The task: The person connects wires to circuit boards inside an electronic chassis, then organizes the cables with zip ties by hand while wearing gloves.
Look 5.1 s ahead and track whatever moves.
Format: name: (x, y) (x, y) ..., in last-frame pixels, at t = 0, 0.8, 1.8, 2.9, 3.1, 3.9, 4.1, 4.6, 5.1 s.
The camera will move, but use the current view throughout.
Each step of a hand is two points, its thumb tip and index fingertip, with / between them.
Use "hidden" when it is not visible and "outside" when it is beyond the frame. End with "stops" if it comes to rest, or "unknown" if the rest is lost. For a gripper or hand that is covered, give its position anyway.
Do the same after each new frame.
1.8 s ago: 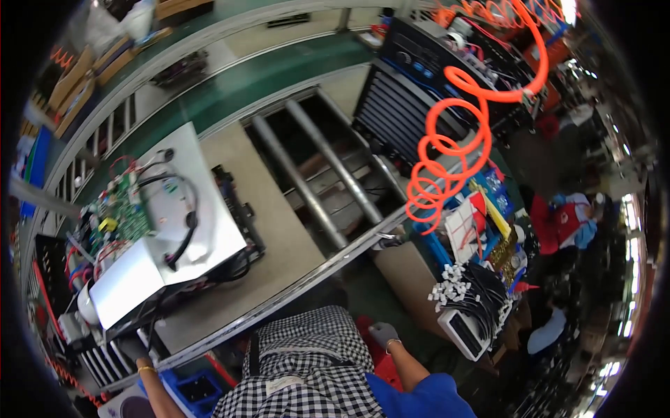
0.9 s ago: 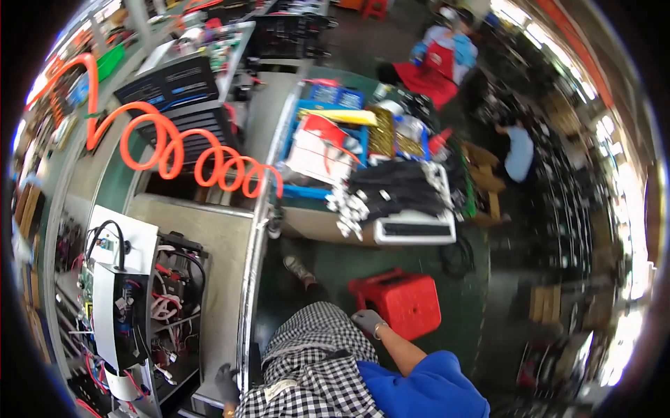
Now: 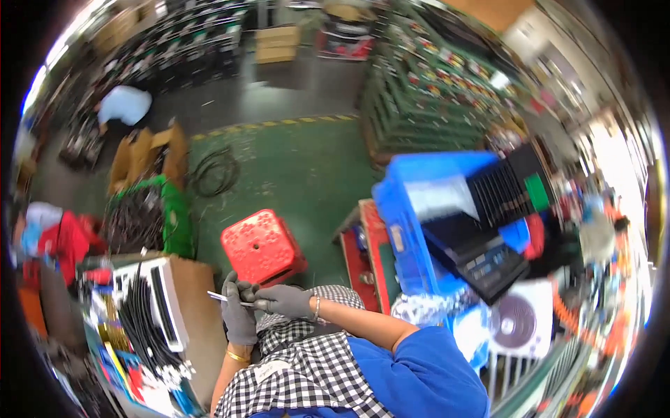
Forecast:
left hand: (231, 286)/(236, 275) (301, 225)/(306, 225) (231, 116)/(230, 120) (168, 113)/(170, 115) (133, 105)/(133, 107) (133, 148)/(135, 150) (80, 171)/(83, 175) (69, 216)/(72, 221) (70, 276)/(74, 280)
right hand: (256, 306)/(258, 306) (467, 362)/(465, 361) (436, 48)/(438, 58) (175, 29)/(174, 30) (153, 46)/(152, 48) (75, 118)/(75, 121) (64, 136)/(64, 139) (41, 198)/(42, 200) (31, 268)/(34, 271)

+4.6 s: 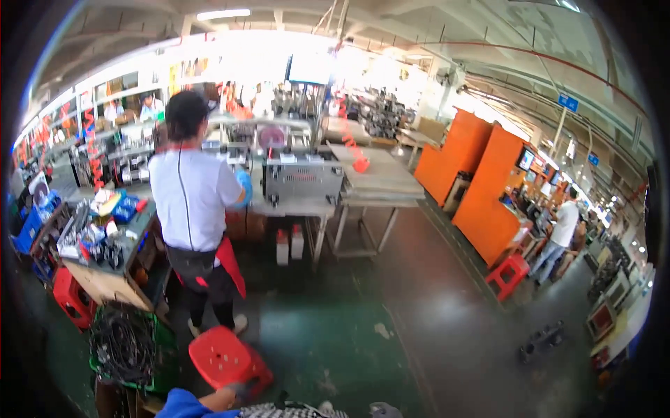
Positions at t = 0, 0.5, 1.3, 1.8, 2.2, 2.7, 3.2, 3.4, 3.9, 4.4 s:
open machine chassis with silver compressor: (303, 182) (303, 182) (304, 163) (305, 163) (305, 159) (304, 174) (297, 196) (298, 196) (299, 218) (338, 210)
left hand: (251, 392)/(250, 388) (275, 317)/(274, 315) (331, 192)/(330, 197) (335, 182)/(335, 189) (335, 178)/(332, 187) (330, 199)/(334, 203) (323, 241)/(326, 245) (317, 240)/(321, 244) (324, 257)/(324, 263) (342, 214)/(342, 221)
right hand: (374, 410)/(374, 406) (346, 270)/(344, 272) (322, 153)/(324, 150) (318, 153)/(317, 154) (319, 152)/(318, 154) (308, 170)/(309, 172) (304, 184)/(304, 182) (302, 182)/(303, 180) (302, 187)/(305, 187) (293, 171)/(296, 169)

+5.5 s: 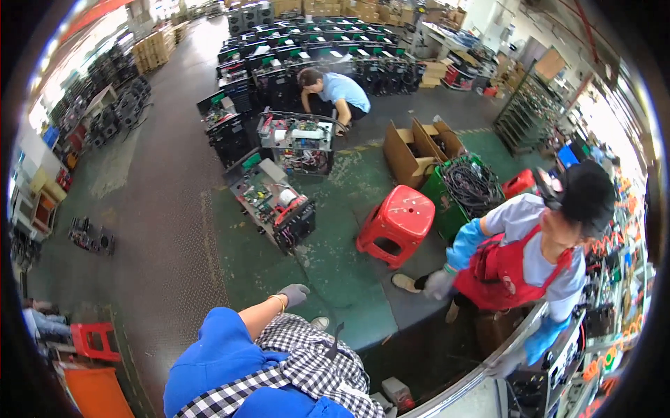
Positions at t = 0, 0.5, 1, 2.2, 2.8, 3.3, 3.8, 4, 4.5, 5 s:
open machine chassis with silver compressor: (553, 366) (553, 366) (553, 366) (508, 363) (497, 354) (502, 360) (467, 354) (429, 328) (390, 335) (373, 329)
left hand: (303, 299)/(307, 294) (332, 293)/(338, 290) (437, 333)/(440, 329) (510, 360)/(504, 349) (491, 337)/(489, 330) (478, 334)/(476, 330) (399, 346)/(400, 349) (361, 323)/(361, 323) (325, 316)/(328, 319) (323, 331)/(322, 332)
right hand: (394, 401)/(387, 398) outside outside outside outside (503, 390)/(497, 392) (461, 377)/(462, 381) (431, 386)/(436, 389) (379, 381)/(379, 386) (372, 401)/(373, 394)

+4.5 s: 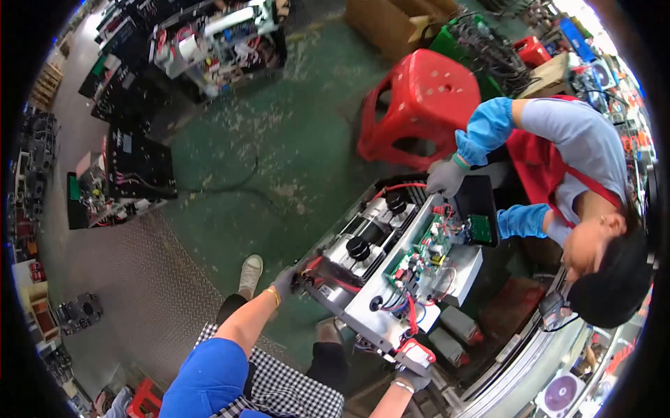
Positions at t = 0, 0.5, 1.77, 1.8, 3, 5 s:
open machine chassis with silver compressor: (393, 266) (362, 268) (271, 184) (271, 184) (271, 184) hidden
left hand: (292, 270)/(298, 273) (296, 298)/(297, 297) (179, 333)/(183, 326) (175, 326)/(179, 320) (296, 309)/(290, 307) outside
right hand: (403, 349)/(405, 355) (400, 371)/(398, 358) (382, 388)/(368, 388) (381, 385)/(367, 386) (485, 193)/(474, 204) (455, 27)/(450, 34)

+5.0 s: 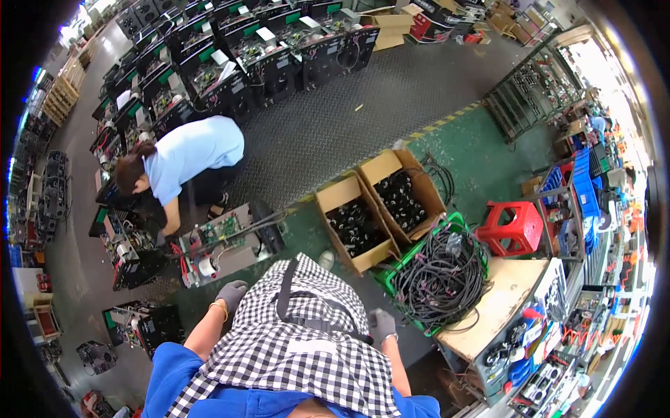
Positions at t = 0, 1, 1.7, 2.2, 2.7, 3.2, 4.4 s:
left hand: (244, 288)/(245, 286) (258, 105)/(259, 108) (330, 75)/(326, 78) (419, 77)/(418, 80) (497, 105)/(496, 108) (540, 146)/(539, 149) (585, 238)/(583, 241)
right hand: (376, 312)/(369, 315) (371, 158)/(362, 165) (411, 144)/(407, 153) (452, 131)/(445, 137) (455, 168)/(449, 169) (532, 203)/(527, 203) (541, 231)/(536, 229)

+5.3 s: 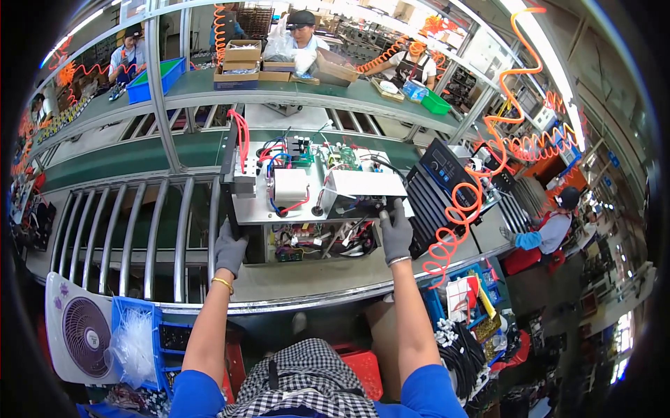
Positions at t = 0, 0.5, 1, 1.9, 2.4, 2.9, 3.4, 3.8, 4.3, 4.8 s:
electronic chassis with circuit boards and white cover plate: (314, 193) (307, 197) (316, 213) (335, 221) stops
left hand: (245, 235)/(232, 219) (228, 231)/(218, 223) (246, 251)/(233, 244) (374, 192)/(374, 168) (374, 181)/(373, 167) (374, 182)/(374, 171) (369, 181)/(367, 169) (370, 182)/(367, 170) (378, 185)/(370, 172) (396, 203)/(401, 189)
right hand: (384, 215)/(393, 202) (387, 206)/(388, 204) (387, 189)/(379, 194) (383, 185)/(377, 191) (387, 186)/(379, 191) (383, 187)/(401, 167) (382, 184)/(386, 165) (382, 184)/(386, 167) (388, 188)/(395, 169) (376, 211)/(379, 201)

